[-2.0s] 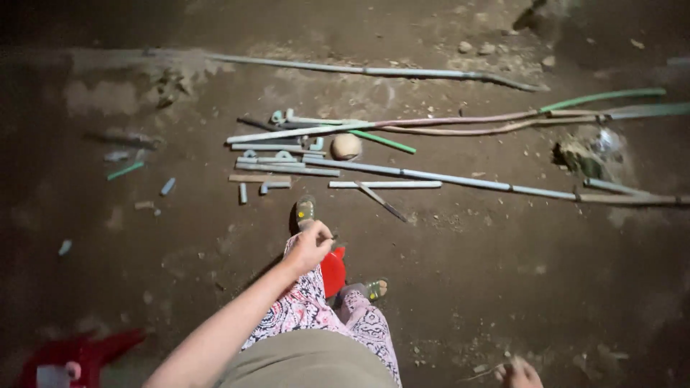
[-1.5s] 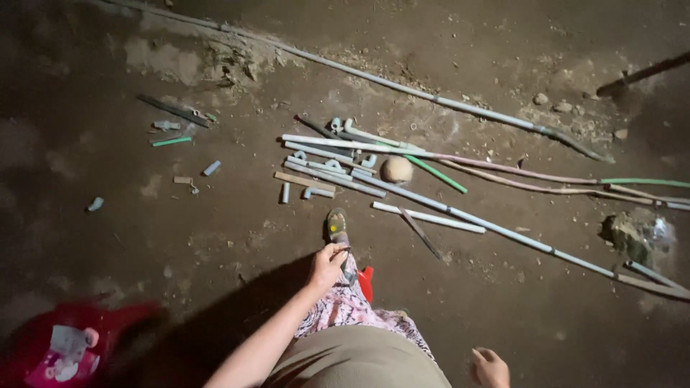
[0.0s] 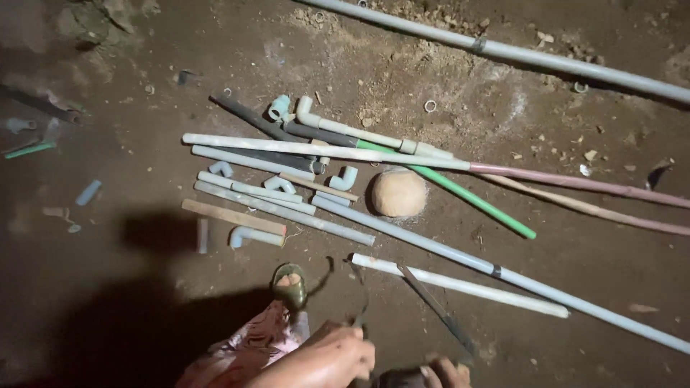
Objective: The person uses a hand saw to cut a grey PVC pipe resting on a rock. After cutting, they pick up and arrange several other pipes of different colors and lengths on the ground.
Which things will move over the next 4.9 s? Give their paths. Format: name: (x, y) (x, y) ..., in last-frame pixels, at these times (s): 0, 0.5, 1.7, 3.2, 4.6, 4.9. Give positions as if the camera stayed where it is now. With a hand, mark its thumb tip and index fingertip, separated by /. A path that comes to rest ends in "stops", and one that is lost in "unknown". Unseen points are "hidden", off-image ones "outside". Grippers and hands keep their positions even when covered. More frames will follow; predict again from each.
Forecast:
grey PVC pipe: (285, 212) (285, 212) (285, 212) (314, 203) stops
thin hand saw blade: (434, 307) (434, 307) (432, 274) (415, 244) (409, 225) (408, 189)
black rubber strip: (361, 291) (339, 271) (267, 214) stops
left hand: (369, 369)/(363, 374) (335, 380)/(332, 385) (323, 250)/(322, 241) (387, 209)/(393, 199) (396, 209)/(381, 194) (397, 208)/(387, 186)

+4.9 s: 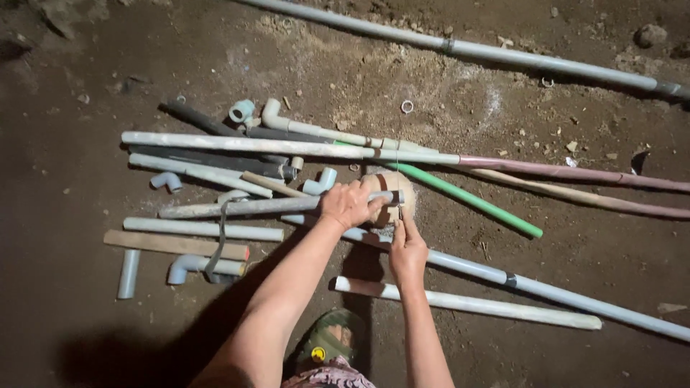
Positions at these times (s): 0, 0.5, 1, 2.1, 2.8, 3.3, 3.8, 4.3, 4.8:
thin hand saw blade: (398, 178) (401, 198) (401, 242) (400, 182) (397, 176) (401, 238) (399, 173) (402, 248) (393, 171)
left hand: (387, 199)/(371, 180) (389, 201)/(370, 186) (390, 203)/(367, 195) (387, 205)/(367, 198) (386, 204)/(374, 181) (388, 205)/(365, 198) (388, 204)/(365, 195) (385, 202)/(377, 175) (384, 201)/(374, 178)
right hand: (400, 225)/(403, 209) (402, 262)/(407, 244) (401, 299)/(407, 278) (394, 247)/(402, 229) (401, 238)/(403, 226) (403, 297)/(408, 279) (398, 217)/(403, 204) (404, 317)/(410, 298) (394, 220)/(396, 206)

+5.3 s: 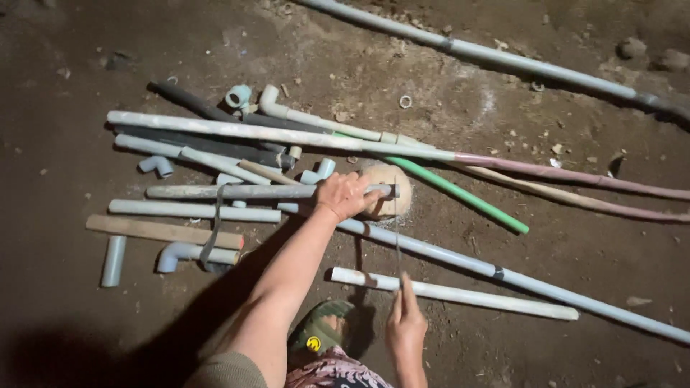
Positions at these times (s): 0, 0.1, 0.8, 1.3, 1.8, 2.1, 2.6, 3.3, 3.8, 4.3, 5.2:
thin hand saw blade: (397, 228) (396, 200) (395, 238) (396, 232) (395, 182) (394, 164) (395, 167) (394, 174) (393, 230) (395, 164) (389, 191)
left hand: (383, 190)/(371, 173) (384, 193)/(373, 170) (383, 190)/(367, 181) (382, 194)/(372, 167) (382, 200)/(360, 191) (387, 203)/(359, 190) (387, 202)/(361, 192) (385, 195)/(372, 166) (385, 194)/(374, 165) (384, 200)/(360, 190) (381, 222)/(356, 212)
right hand: (398, 290)/(401, 271) (396, 256)/(400, 237) (394, 304)/(401, 284) (396, 297)/(401, 276) (399, 238)/(401, 227) (396, 215)/(398, 206) (392, 223)/(397, 210) (395, 233)/(396, 221) (394, 290)/(397, 273) (391, 210)/(396, 200) (386, 245)/(390, 231)

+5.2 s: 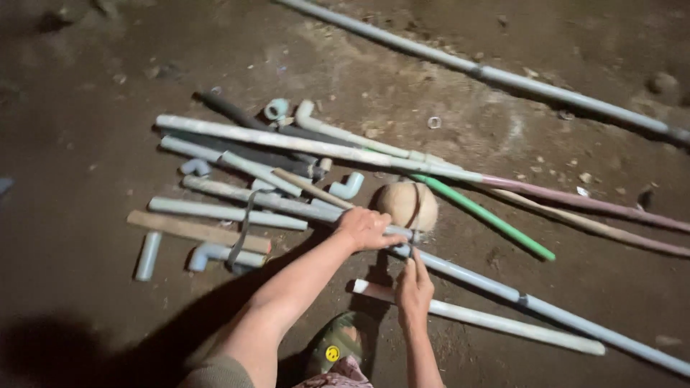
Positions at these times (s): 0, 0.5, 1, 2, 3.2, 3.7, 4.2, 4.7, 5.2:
grey PVC pipe: (301, 209) (306, 191) (301, 191) (301, 191) (312, 183) stops
thin hand saw blade: (417, 210) (426, 187) (423, 190) (416, 204) (427, 183) (427, 184) (436, 202) (423, 237) (427, 192)
black rubber strip: (245, 227) (245, 227) (255, 218) hidden hidden hidden hidden hidden hidden
left hand: (409, 240)/(383, 228) (390, 207)/(383, 198) (251, 181)/(238, 180) (334, 246)/(327, 238) (403, 212)/(392, 200) (402, 213)/(396, 199) (406, 212)/(398, 195) (409, 213)/(401, 189) (403, 215)/(396, 200)
right hand: (412, 263)/(416, 250) (415, 237)/(417, 226) (398, 242)/(410, 234) (392, 252)/(395, 264) (418, 229)/(424, 213) (424, 227)/(427, 219) (424, 256)/(429, 239) (417, 297)/(419, 279) (417, 241)/(422, 228)

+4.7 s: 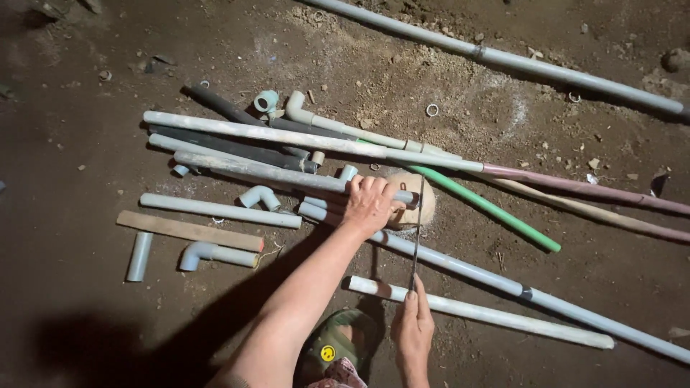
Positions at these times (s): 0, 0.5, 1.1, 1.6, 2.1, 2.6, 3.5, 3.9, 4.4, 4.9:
thin hand saw blade: (418, 232) (422, 184) (424, 174) (423, 182) (414, 231) (420, 174) (416, 239) (419, 174) (414, 251) (415, 260)
right hand: (412, 295)/(415, 276) (412, 237)/(417, 223) (411, 226)/(419, 210) (410, 229)/(419, 213) (405, 294)/(411, 276) (409, 229)/(414, 213) (411, 301)/(415, 282) (412, 228)/(417, 215) (409, 319)/(414, 304) (412, 326)/(414, 311)

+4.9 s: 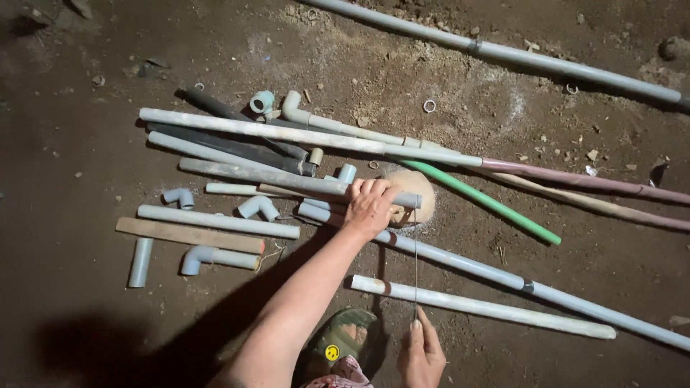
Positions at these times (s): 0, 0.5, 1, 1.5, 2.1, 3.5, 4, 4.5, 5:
thin hand saw blade: (416, 259) (426, 273) (422, 234) (419, 238) (417, 181) (418, 182) (412, 239) (417, 176) (415, 233)
right hand: (415, 325)/(416, 309) (426, 331)/(428, 317) (417, 298)/(417, 284) (416, 303)/(417, 287) (412, 227)/(417, 219) (412, 233)/(413, 229) (407, 295)/(411, 286) (408, 224)/(410, 221) (416, 293)/(416, 277)

